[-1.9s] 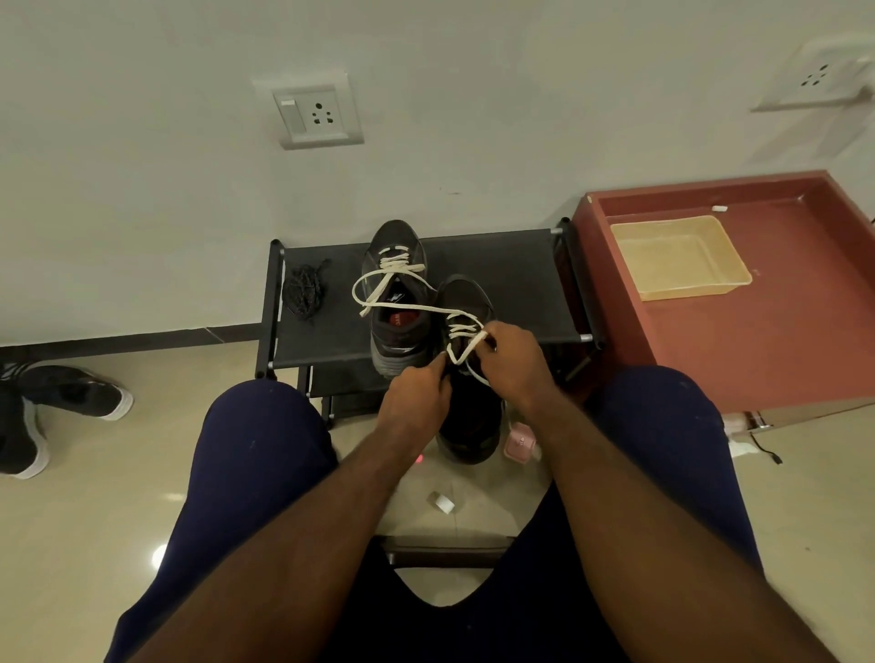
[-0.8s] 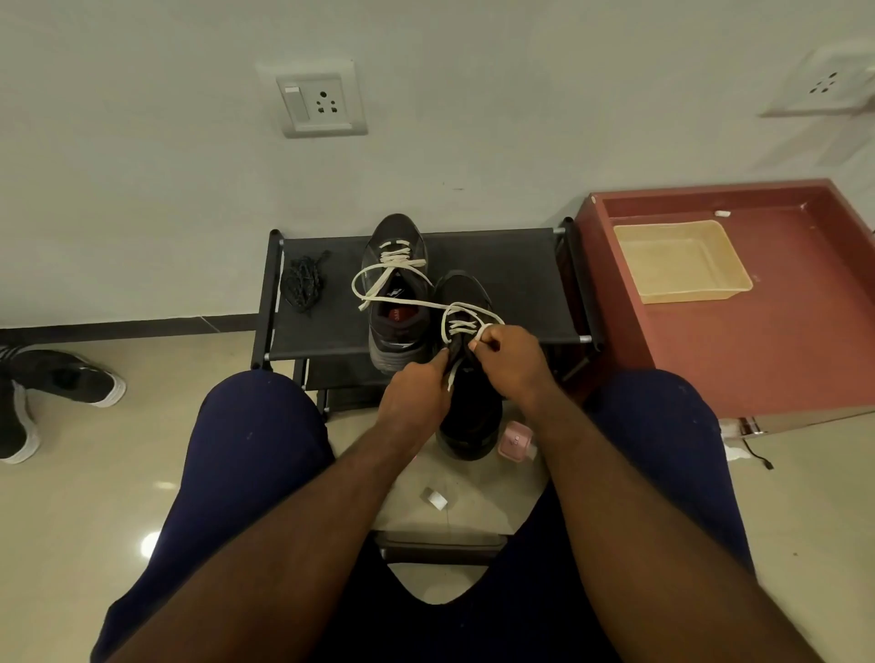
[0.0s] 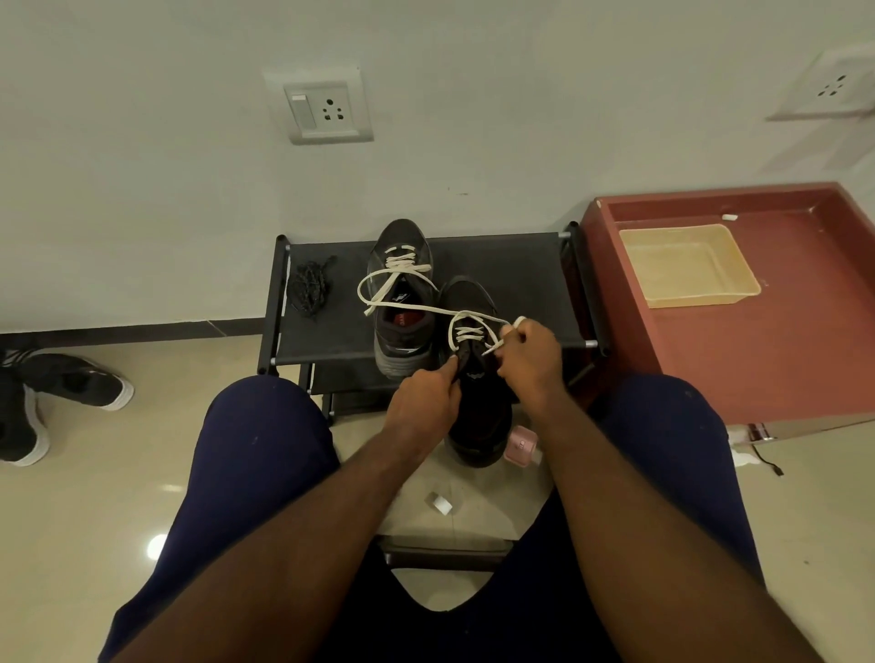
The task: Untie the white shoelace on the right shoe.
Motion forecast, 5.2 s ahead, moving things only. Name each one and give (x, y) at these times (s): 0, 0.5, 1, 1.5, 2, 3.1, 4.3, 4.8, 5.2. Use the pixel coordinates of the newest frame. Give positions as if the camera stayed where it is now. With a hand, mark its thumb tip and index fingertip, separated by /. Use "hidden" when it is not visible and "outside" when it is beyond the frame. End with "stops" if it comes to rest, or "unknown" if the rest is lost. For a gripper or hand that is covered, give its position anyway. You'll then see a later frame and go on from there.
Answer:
black sneaker: (476, 376) (477, 425) (474, 376) stops
white shoelace: (476, 328) (450, 280) (464, 328) (464, 326) (476, 329) (471, 323) (521, 311) (479, 335) (465, 327)
left hand: (456, 379)/(457, 350) (442, 389)/(441, 370) (456, 377)/(458, 357) (450, 371)/(453, 368) (464, 330)/(467, 327) (449, 303)/(456, 294) (570, 241)/(583, 237) (465, 326)/(468, 326) (454, 293)/(474, 273)
right hand: (506, 326)/(499, 341) (390, 361)/(386, 341) (483, 347)/(485, 340) (491, 358)/(511, 351) (486, 371)/(500, 361) (494, 366)/(503, 358) (488, 369)/(490, 353) stops

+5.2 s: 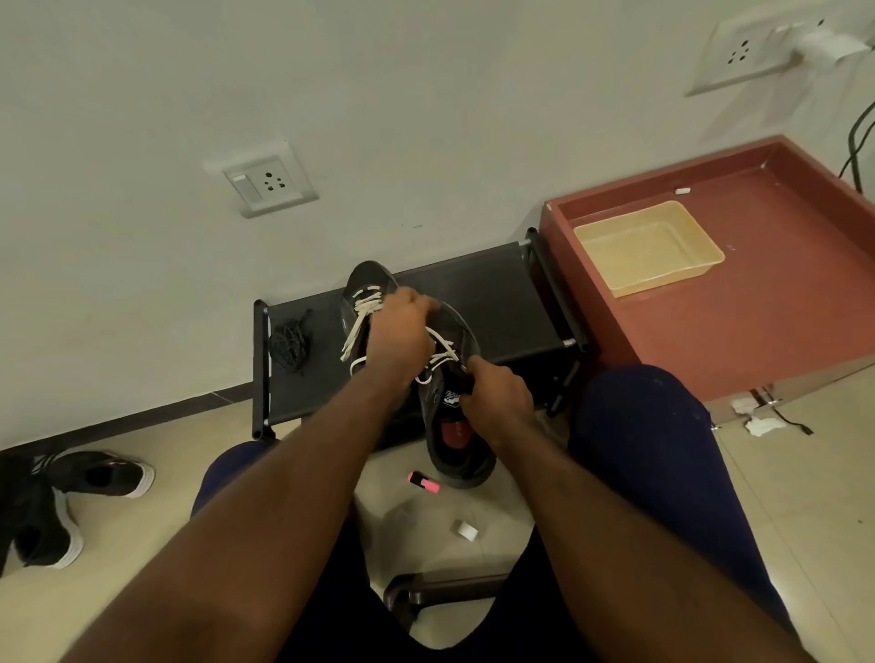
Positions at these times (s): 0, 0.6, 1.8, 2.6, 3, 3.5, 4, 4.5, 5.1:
white shoelace: (440, 353) (435, 346) (442, 351) (433, 357) (433, 357) (425, 362) (432, 365) stops
left hand: (418, 325)/(434, 301) (395, 323)/(404, 302) (415, 319)/(426, 316) (428, 404)/(429, 402) (428, 405)/(429, 382) (428, 407)/(427, 386) (429, 415)/(430, 391) stops
right hand: (470, 392)/(466, 381) (469, 391)/(469, 381) (468, 392)/(471, 382) (475, 396)/(479, 391) (437, 400)/(463, 410) (437, 370)/(432, 370) (450, 357)/(451, 362) (442, 382)/(425, 352) (451, 363)/(453, 362)

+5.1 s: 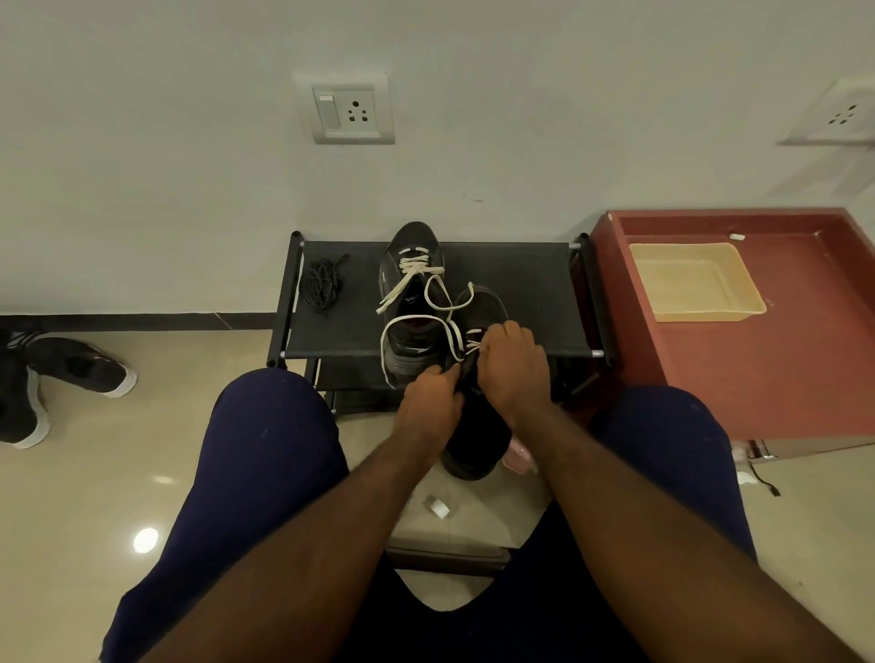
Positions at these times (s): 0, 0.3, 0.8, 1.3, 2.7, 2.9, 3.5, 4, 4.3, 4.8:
black sneaker: (473, 390) (476, 385) (473, 387) (476, 388) (479, 388) (479, 389) (481, 388) (479, 385) (485, 384) (492, 382)
white shoelace: (462, 343) (476, 344) (464, 346) (466, 344) (473, 346) (472, 348) (475, 349) (494, 354) (495, 342) (495, 342)
left hand: (457, 388)/(461, 365) (456, 387)/(459, 366) (455, 390)/(460, 363) (455, 388)/(460, 363) (458, 389)/(466, 364) (459, 389)/(468, 367) (461, 388)/(468, 364) (456, 387)/(458, 366) (458, 381)/(464, 367) (456, 376)/(463, 383)
right hand: (487, 342)/(488, 342) (527, 329)/(522, 332) (477, 353)/(476, 349) (476, 354)/(479, 364) (479, 353)/(482, 344) (485, 358)/(484, 365) (477, 356)/(479, 351) (578, 292)/(566, 294) (532, 314)/(552, 279) (523, 374)/(532, 372)

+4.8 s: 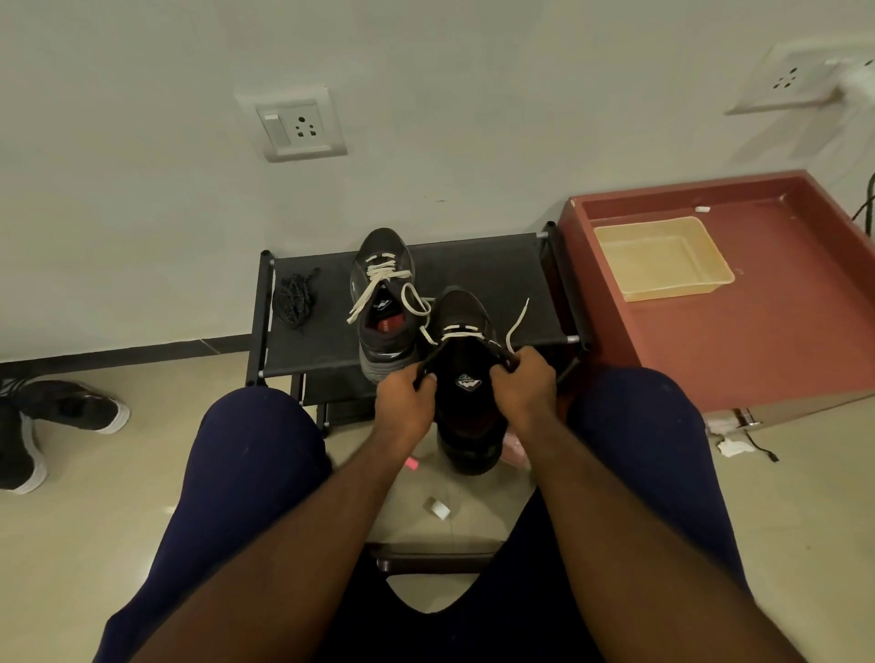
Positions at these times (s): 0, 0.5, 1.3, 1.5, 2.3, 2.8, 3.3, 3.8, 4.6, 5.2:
white shoelace: (461, 334) (468, 334) (476, 338) (477, 339) (470, 325) (476, 345) (447, 301) (461, 332) (459, 331) (436, 299)
left hand: (429, 377)/(438, 384) (453, 334)/(459, 322) (466, 338)/(479, 323) (462, 323)/(465, 327) (446, 304)/(454, 303) (467, 331)/(469, 322) (477, 332)/(489, 317) (424, 286)/(436, 280) (423, 286)/(435, 273) (466, 329)/(467, 318)
right hand: (496, 369)/(505, 366) (482, 380)/(490, 367) (483, 379)/(490, 366) (483, 381)/(490, 368) (484, 380)/(489, 365) (484, 377)/(486, 367) (483, 374)/(487, 366) (486, 384)/(490, 370) (484, 380)/(488, 368) (481, 376)/(480, 371)

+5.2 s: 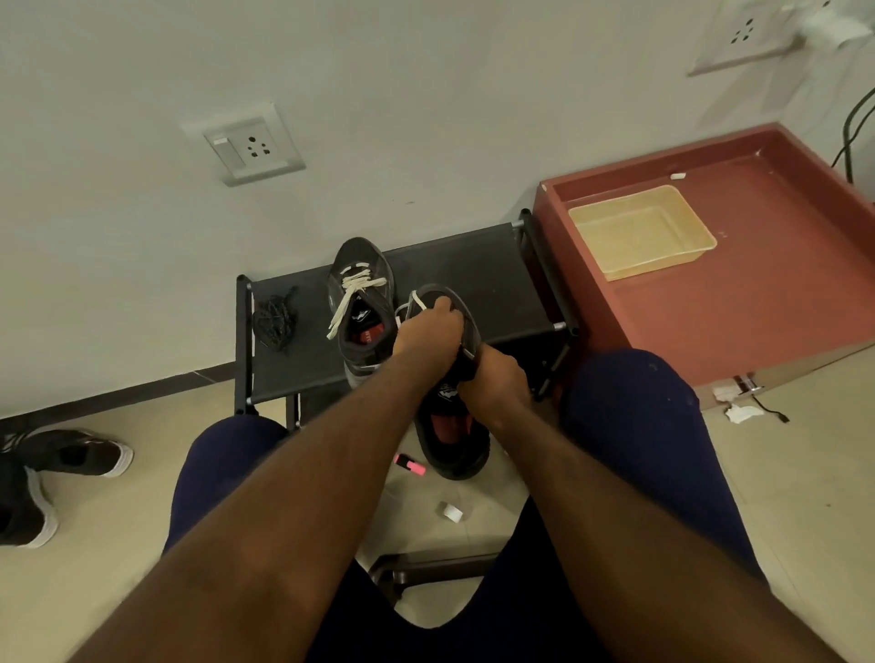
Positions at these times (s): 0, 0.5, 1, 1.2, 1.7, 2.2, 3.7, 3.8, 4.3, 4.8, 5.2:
black sneaker: (447, 387) (447, 385) (446, 383) (447, 382) (447, 398) (445, 403) (448, 402) (450, 402) (443, 411) (451, 401) (450, 402)
white shoelace: (414, 303) (408, 305) (426, 344) (435, 338) (418, 348) (422, 355) (428, 353) (437, 350) (419, 366) (432, 351) (426, 357)
left hand: (447, 330)/(448, 319) (447, 335)/(457, 318) (396, 252)/(397, 240) (414, 310)/(412, 298) (405, 392)/(413, 394) (418, 399)/(418, 390) (422, 401)/(423, 379) stops
right hand: (467, 377)/(467, 371) (464, 377)/(467, 371) (468, 384)/(470, 374) (466, 378)/(472, 365) (484, 380)/(476, 371) (437, 354)/(449, 355) (461, 325)/(452, 327) (474, 324)/(469, 323) (439, 380)/(414, 353) (465, 317)/(459, 312) (446, 351)/(436, 314)

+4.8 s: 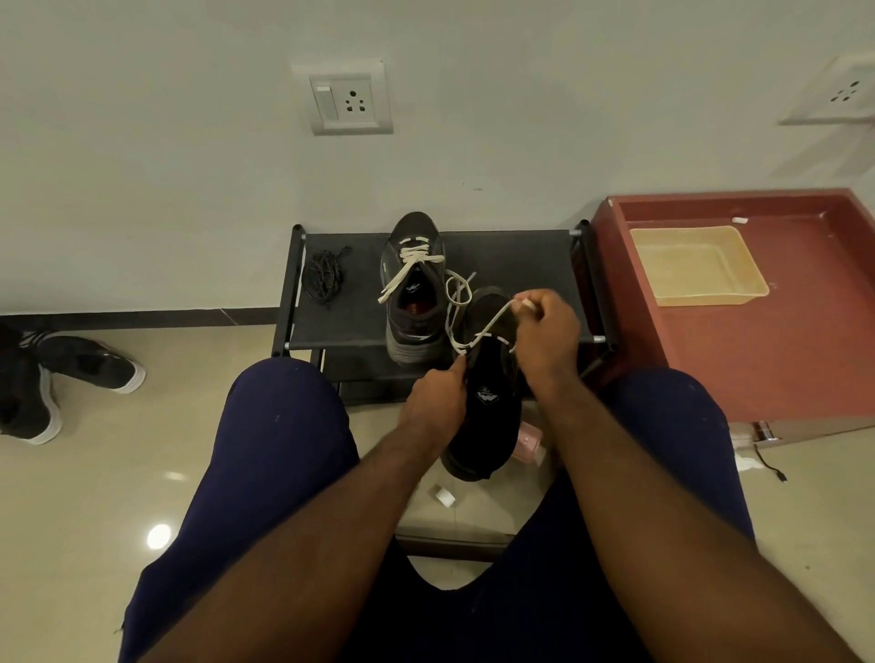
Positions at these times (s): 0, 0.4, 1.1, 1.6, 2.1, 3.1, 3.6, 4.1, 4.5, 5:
black sneaker: (487, 385) (486, 386) (484, 387) (486, 387) (485, 387) (491, 378) (492, 372) stops
white shoelace: (480, 334) (472, 338) (465, 342) (472, 344) (468, 346) (499, 331) (491, 321) (504, 319) stops
left hand: (465, 378)/(467, 357) (466, 379)/(467, 358) (463, 378)/(467, 356) (466, 378)/(468, 362) (466, 378)/(468, 361) (459, 366)/(464, 350) (462, 359)/(468, 344) (492, 304)/(494, 300) (491, 310)/(496, 309) (495, 307)/(506, 308)
right hand: (521, 307)/(515, 301) (496, 336)/(492, 299) (494, 331)/(486, 331) (510, 336)/(496, 344) (487, 348)/(491, 351) (570, 277)/(559, 272) (485, 346)/(514, 331) (513, 360)/(521, 352) stops

